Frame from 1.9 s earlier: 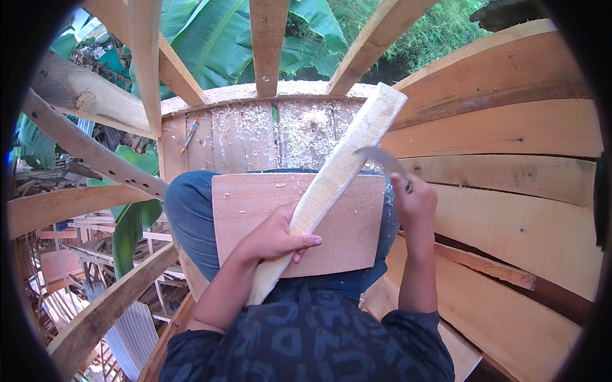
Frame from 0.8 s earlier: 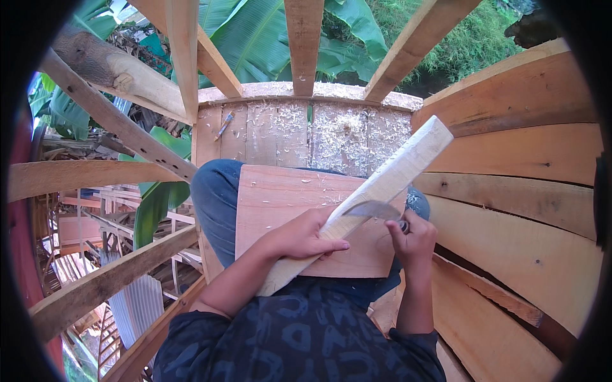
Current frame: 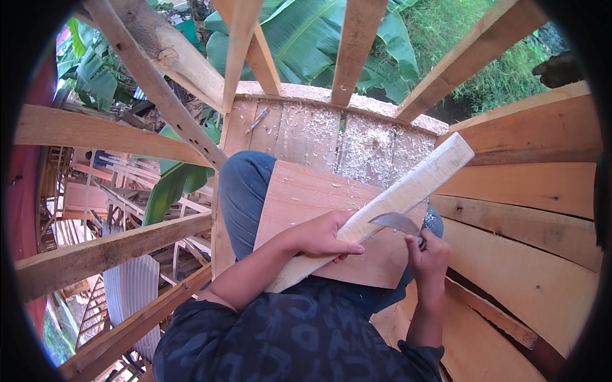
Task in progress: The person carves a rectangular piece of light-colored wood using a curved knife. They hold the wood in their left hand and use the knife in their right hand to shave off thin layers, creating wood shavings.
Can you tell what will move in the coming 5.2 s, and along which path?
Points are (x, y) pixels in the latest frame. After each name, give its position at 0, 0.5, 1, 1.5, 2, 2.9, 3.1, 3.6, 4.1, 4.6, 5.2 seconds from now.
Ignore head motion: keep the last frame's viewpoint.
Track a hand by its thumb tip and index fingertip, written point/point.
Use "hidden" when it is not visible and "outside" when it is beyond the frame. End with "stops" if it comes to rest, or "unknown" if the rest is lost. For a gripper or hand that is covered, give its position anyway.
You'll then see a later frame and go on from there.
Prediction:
long pale wood piece: (375, 214) (377, 204) (373, 198) (381, 209) (384, 226) (378, 215) (380, 224) (375, 222) stops
curved knife: (403, 223) (418, 205) (400, 205) (394, 222) (438, 215) (405, 221) (426, 224) (400, 235) (456, 233) (409, 226) (410, 227)
left hand: (366, 250)/(369, 232) (358, 247)/(364, 223) (356, 243)/(361, 217) (363, 251)/(370, 222) (366, 260)/(374, 230) (360, 244)/(360, 214) (357, 253)/(358, 223) stops
right hand: (405, 233)/(421, 244) (410, 220)/(423, 236) (400, 215)/(418, 231) (409, 224)/(420, 239) (394, 219)/(399, 215) (407, 230)/(418, 245) (424, 233)/(434, 250) (399, 242)/(421, 256) (447, 238)/(449, 257) (412, 229)/(428, 246) (406, 233)/(426, 250)

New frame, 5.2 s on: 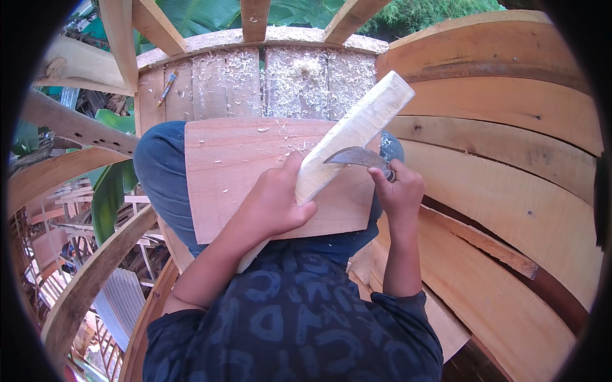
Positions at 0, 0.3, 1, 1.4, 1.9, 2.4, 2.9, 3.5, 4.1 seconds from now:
long pale wood piece: (323, 163) (328, 171) (328, 177) (329, 173) (329, 168) (323, 160) (320, 160) (323, 162) (324, 168)
curved knife: (365, 158) (424, 155) (439, 150) (424, 148) (342, 183) (378, 148) (375, 145) (361, 166) (419, 156)
left hand: (309, 200)/(302, 164) (308, 208)/(304, 167) (308, 212)/(302, 178) (309, 212)/(303, 178) (305, 210)/(302, 177) (301, 208)/(302, 172) (299, 206)/(293, 179) (304, 205)/(294, 182) (302, 211)/(291, 185)
right hand: (363, 166)/(389, 180) (413, 163)/(420, 183) (427, 155)/(428, 180) (413, 157)/(419, 181) (350, 186)/(377, 195) (381, 158)/(390, 176) (378, 160)/(390, 179) (365, 180)/(389, 196) (410, 167)/(418, 193)

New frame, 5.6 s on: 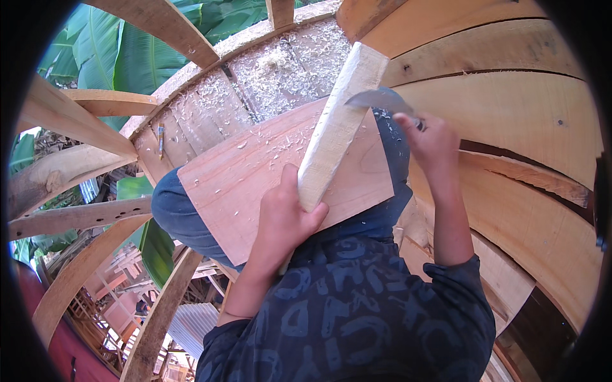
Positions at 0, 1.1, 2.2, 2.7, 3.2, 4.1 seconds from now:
long pale wood piece: (326, 152) (311, 157) (309, 159) (312, 159) (307, 156) (321, 167)
curved knife: (391, 102) (362, 131) (355, 121) (335, 165) (432, 62) (441, 40)
left hand: (320, 200)/(299, 179) (303, 217)/(300, 170) (303, 218)/(301, 168) (299, 231)/(307, 179) (299, 233)/(293, 206) (306, 234)/(299, 204)
right hand: (399, 110)/(426, 131) (367, 145)/(404, 154) (350, 138)/(398, 133) (333, 180)/(384, 163) (414, 79)/(431, 105) (435, 49)/(442, 86)

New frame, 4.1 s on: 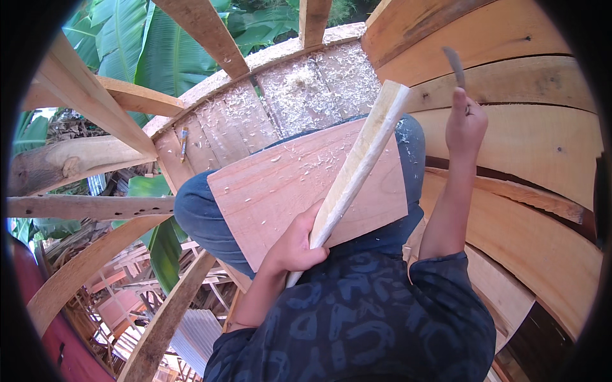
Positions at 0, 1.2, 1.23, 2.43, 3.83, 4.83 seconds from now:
long pale wood piece: (346, 186) (355, 189) (356, 189) (341, 187) (330, 207) (314, 186)
curved knife: (459, 76) (439, 121) (439, 129) (399, 143) (393, 145) (384, 181)
left hand: (329, 246)/(323, 219) (337, 243)/(337, 214) (336, 242)/(335, 211) (334, 230)/(315, 213) (323, 248)/(304, 230) (320, 226)/(292, 216)
right hand: (454, 85)/(457, 117) (431, 137)/(438, 155) (425, 147)/(434, 161) (411, 146)/(440, 162) (392, 157)/(423, 169) (381, 192)/(400, 191)

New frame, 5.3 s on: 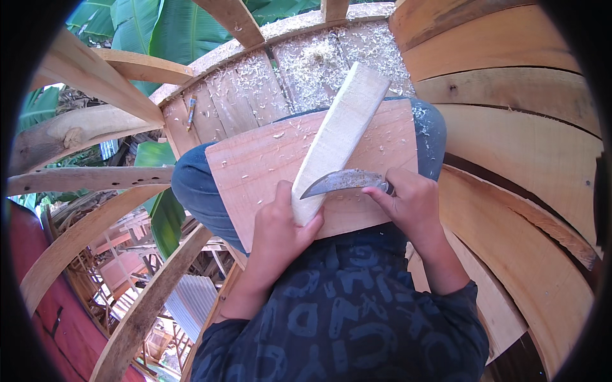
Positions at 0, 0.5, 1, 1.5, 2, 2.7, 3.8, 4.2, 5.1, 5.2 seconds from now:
long pale wood piece: (322, 164) (322, 171) (325, 174) (328, 175) (332, 179) (334, 181) stops
curved knife: (353, 179) (392, 157) (383, 143) (361, 174) (383, 152) (368, 173) (400, 151) (394, 132) (384, 143) (385, 141)
left hand: (320, 209)/(296, 194) (314, 223)/(305, 198) (321, 223)/(307, 198) (325, 219)/(309, 200) (329, 224)/(309, 204) (339, 228)/(313, 203) (338, 226)/(312, 202) stops
right hand: (363, 189)/(394, 189) (401, 166)/(429, 174) (389, 154)/(426, 162) (368, 184)/(406, 183) (395, 162)/(427, 169) (381, 177)/(417, 180) (405, 164)/(440, 171) (408, 137)/(442, 151) (396, 154)/(432, 165) (396, 154)/(431, 163)

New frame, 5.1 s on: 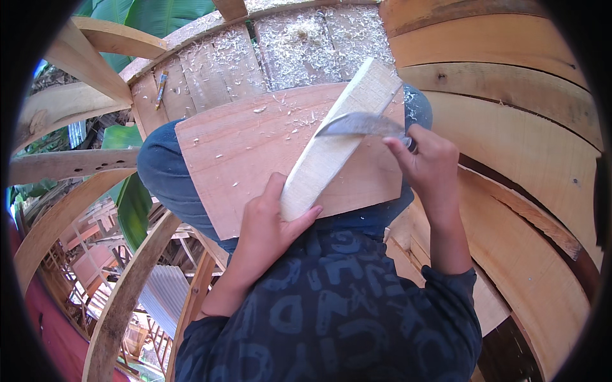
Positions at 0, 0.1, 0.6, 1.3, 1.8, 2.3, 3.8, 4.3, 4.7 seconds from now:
long pale wood piece: (319, 163) (319, 165) (316, 163) (310, 163) (308, 159) (303, 157) (309, 154) (308, 158) (322, 168)
curved knife: (370, 124) (371, 122) (413, 105) (348, 142) (355, 126) (367, 115) (359, 95) (342, 119) (448, 64)
left hand: (319, 208)/(292, 184) (317, 208)/(291, 185) (310, 211)/(291, 190) (308, 211)/(288, 190) (308, 209)/(287, 189) (303, 205)/(290, 182) (304, 202)/(286, 184) (303, 203)/(285, 190) (306, 209)/(289, 194)
right hand: (384, 136)/(418, 149) (384, 135)/(418, 147) (403, 123)/(423, 143) (379, 135)/(405, 146) (380, 128)/(405, 140) (374, 139)/(393, 150) (377, 98)/(403, 118) (347, 135)/(384, 138) (436, 78)/(441, 110)

